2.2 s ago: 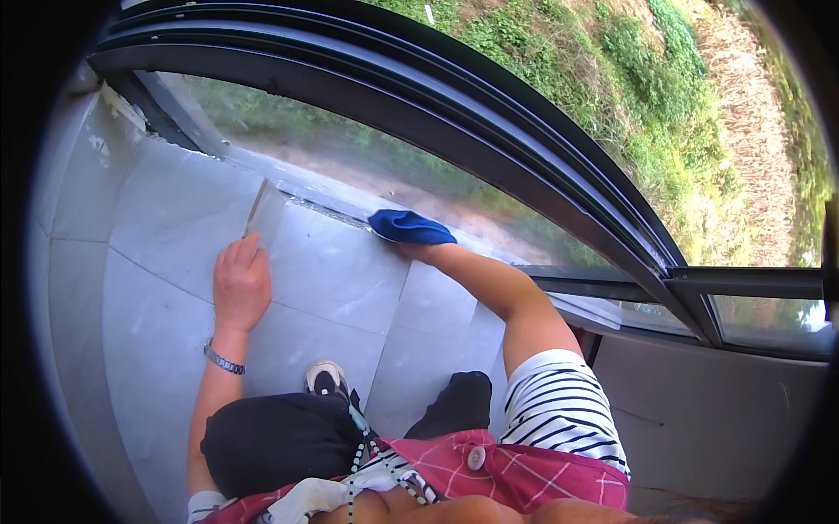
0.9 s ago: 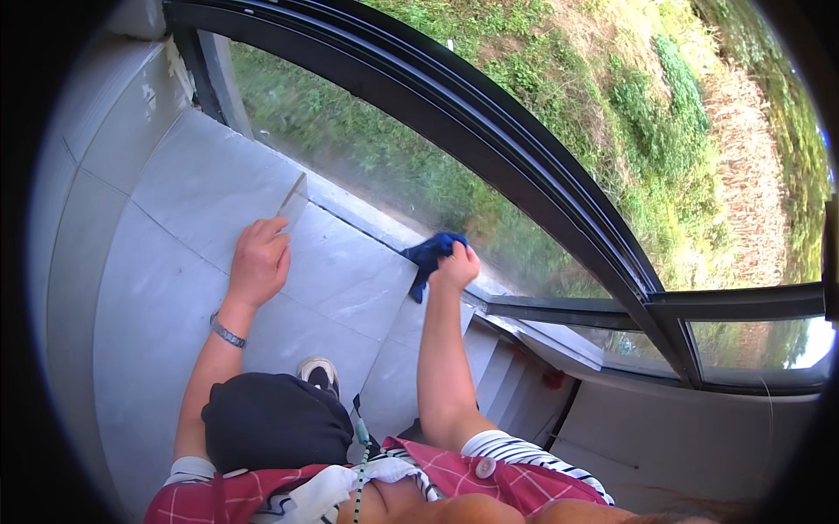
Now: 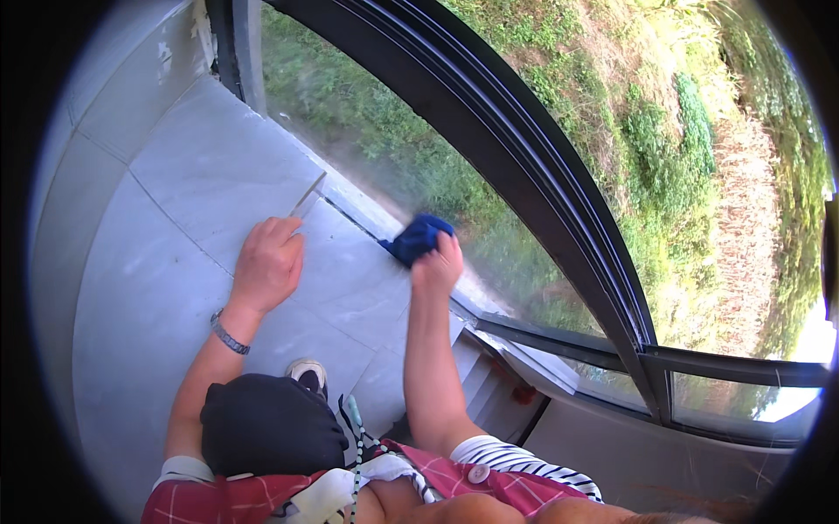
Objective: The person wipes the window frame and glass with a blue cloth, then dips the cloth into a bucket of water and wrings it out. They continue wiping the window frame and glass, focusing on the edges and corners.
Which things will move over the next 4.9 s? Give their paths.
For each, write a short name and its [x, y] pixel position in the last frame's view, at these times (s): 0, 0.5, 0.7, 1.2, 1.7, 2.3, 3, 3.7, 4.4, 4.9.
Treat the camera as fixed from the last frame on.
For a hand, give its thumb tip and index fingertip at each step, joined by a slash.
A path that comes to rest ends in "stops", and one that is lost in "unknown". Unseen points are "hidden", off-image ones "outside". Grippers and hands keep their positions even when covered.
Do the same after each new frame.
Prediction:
blue cloth: [419, 238] [396, 280] [386, 281] [392, 283] [392, 277] [401, 258] [421, 249] [412, 240] [400, 235] [392, 227]
left hand: [297, 250]/[297, 245] [390, 237]/[386, 232] [425, 230]/[418, 232] [417, 223]/[413, 230] [390, 227]/[391, 234] [367, 236]/[360, 248] [418, 234]/[407, 217] [429, 236]/[419, 221] [379, 196]/[368, 188] [371, 191]/[362, 183]
right hand: [442, 232]/[440, 223] [417, 308]/[423, 306] [386, 310]/[396, 308] [389, 314]/[399, 311] [402, 308]/[407, 309] [423, 271]/[425, 265] [658, 266]/[664, 257] [637, 260]/[627, 258] stops

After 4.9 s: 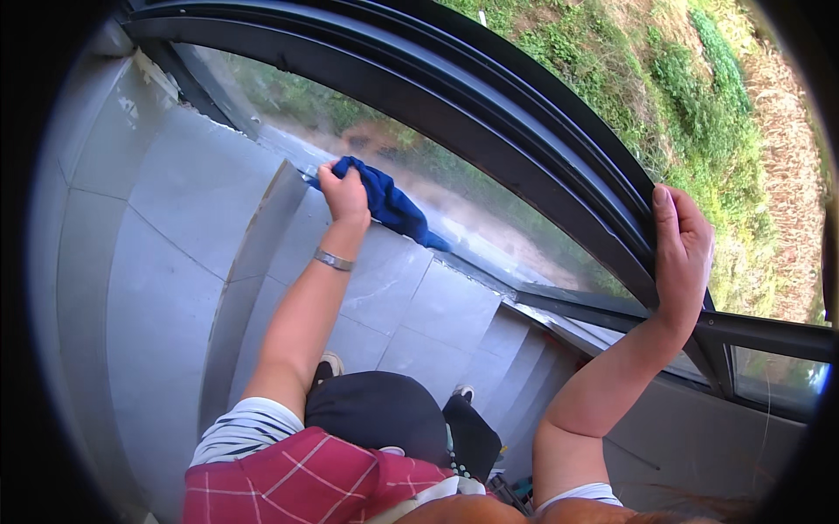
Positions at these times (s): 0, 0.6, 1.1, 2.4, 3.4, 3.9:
blue cloth: [384, 199] [403, 211] [399, 261] [597, 322] [508, 308] [575, 311]
left hand: [355, 167]/[344, 160] [417, 201]/[411, 189] [378, 257]/[381, 232] [419, 296]/[430, 296] [381, 268]/[388, 269] [363, 266]/[370, 267]
right hand: [661, 187]/[655, 198] [656, 186]/[652, 195] [640, 355]/[639, 344] [627, 321]/[634, 329] [530, 300]/[532, 302] [589, 309]/[613, 321]

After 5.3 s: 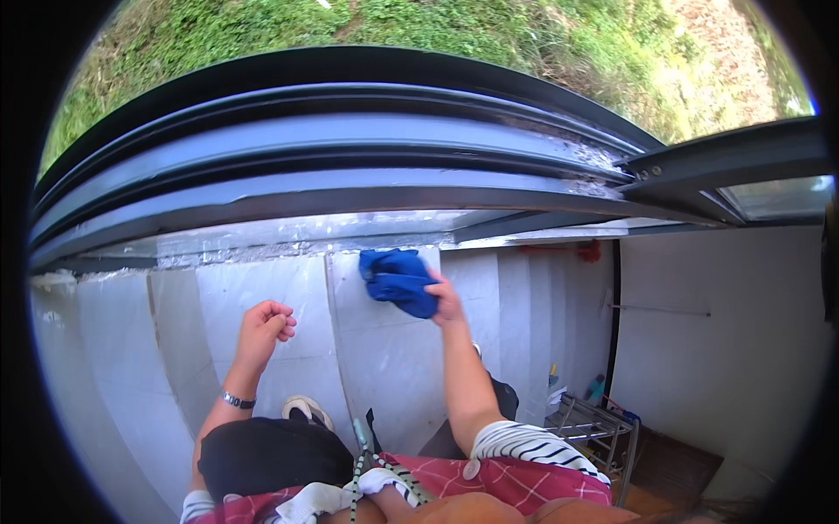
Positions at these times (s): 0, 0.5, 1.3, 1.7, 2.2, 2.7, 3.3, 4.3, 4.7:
blue cloth: [399, 280] [398, 283] [371, 346] [357, 308] [401, 412] [415, 398] [544, 404] [655, 502] [567, 429]
left hand: [284, 316]/[292, 313] [275, 324]/[283, 320] [277, 325]/[284, 322] [274, 334]/[280, 330] [290, 337]/[297, 333] [235, 377]/[231, 366] outside/[490, 506] [674, 475]/[677, 470] [693, 511]/[691, 509]
right hand: [426, 290]/[417, 265] [387, 313]/[406, 285] [375, 316]/[373, 285] [348, 313]/[351, 299] [405, 439]/[402, 439] [438, 409]/[431, 406] [550, 422]/[547, 415] [612, 413]/[594, 372] [553, 456]/[537, 451]

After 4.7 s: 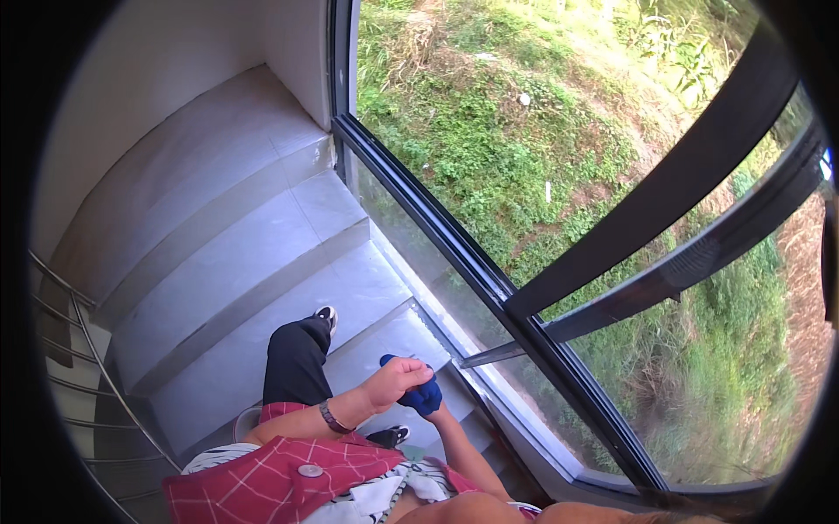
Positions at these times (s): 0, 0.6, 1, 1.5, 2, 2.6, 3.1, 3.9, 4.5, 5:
blue cloth: [419, 390] [401, 373] [389, 372] [445, 282] [409, 243] [380, 203] [360, 225] [298, 246] [336, 249] [343, 274]
left hand: [432, 370]/[430, 385] [425, 354]/[417, 364] [398, 401]/[390, 397] [401, 360]/[403, 350] [395, 337]/[395, 331] [392, 328]/[393, 326] [396, 337]/[398, 338] [327, 307]/[329, 300] [339, 314]/[351, 304] [334, 320]/[349, 306]
right hand: [401, 396]/[401, 384] [407, 372]/[406, 368] [405, 391]/[405, 389] [442, 276]/[443, 267] [420, 230]/[430, 229] [384, 177]/[391, 179] [351, 223]/[349, 214] [297, 227]/[304, 219] [358, 225]/[364, 219] [326, 300]/[324, 283]

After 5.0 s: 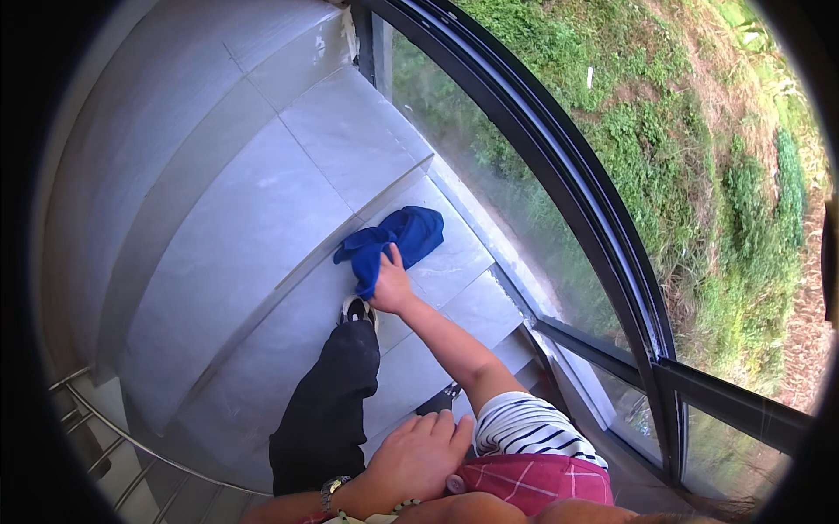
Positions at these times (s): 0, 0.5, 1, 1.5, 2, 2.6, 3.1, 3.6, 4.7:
blue cloth: [392, 242] [410, 231] [473, 241] [477, 351] [446, 221] [424, 414] [507, 418] [677, 426] [662, 423]
left hand: [451, 462]/[465, 420] [428, 440]/[432, 391] [455, 458]/[464, 414] [483, 473]/[496, 443] [478, 470]/[482, 435] [516, 490]/[525, 461] [513, 455]/[518, 434] [525, 455]/[530, 434] [509, 437]/[506, 413]
right hand: [371, 289]/[364, 262] [380, 240]/[383, 217] [455, 232]/[468, 223] [481, 322]/[493, 318] [433, 242]/[441, 215] [419, 406]/[410, 390] [505, 424]/[513, 402] [653, 436]/[686, 424] [660, 429]/[677, 409]

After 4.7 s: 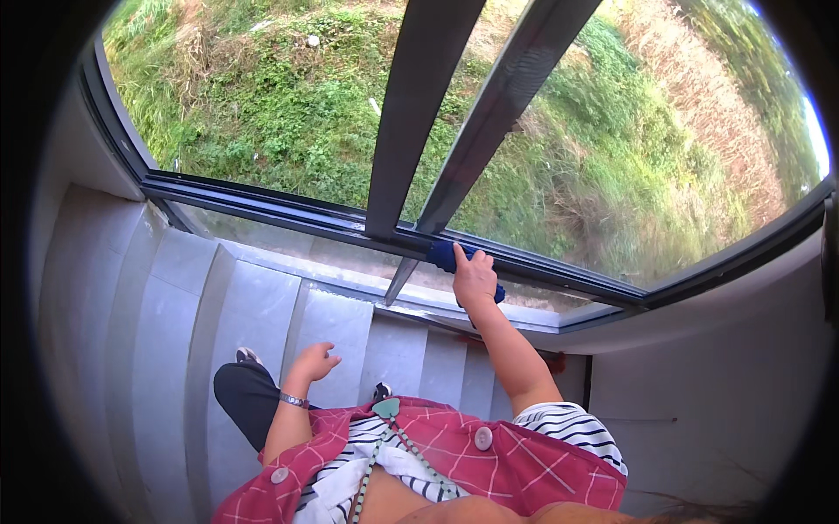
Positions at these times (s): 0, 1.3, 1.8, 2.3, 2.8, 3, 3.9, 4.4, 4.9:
blue cloth: [459, 265] [469, 421] [464, 408] [469, 405] [474, 402] [466, 401] [519, 313] [447, 271] [429, 272]
dark-framed sliding window pane: [610, 151] [588, 163] [574, 153] [526, 129] [492, 131] [448, 110] [336, 94] [319, 94] [299, 93]
left hand: [340, 359]/[333, 348] [398, 169]/[367, 148] [367, 161]/[334, 144] [322, 151]/[287, 131] [256, 137]/[211, 119] [202, 138]/[164, 135] [266, 284]/[263, 279] [242, 338]/[236, 335] [227, 331]/[224, 334]
right hand: [464, 270]/[458, 245] [467, 417]/[473, 406] [466, 407]/[472, 398] [470, 415]/[467, 415] [471, 403]/[476, 398] [461, 400]/[465, 396] [532, 297]/[537, 288] [455, 238]/[467, 231] [432, 240]/[454, 232]

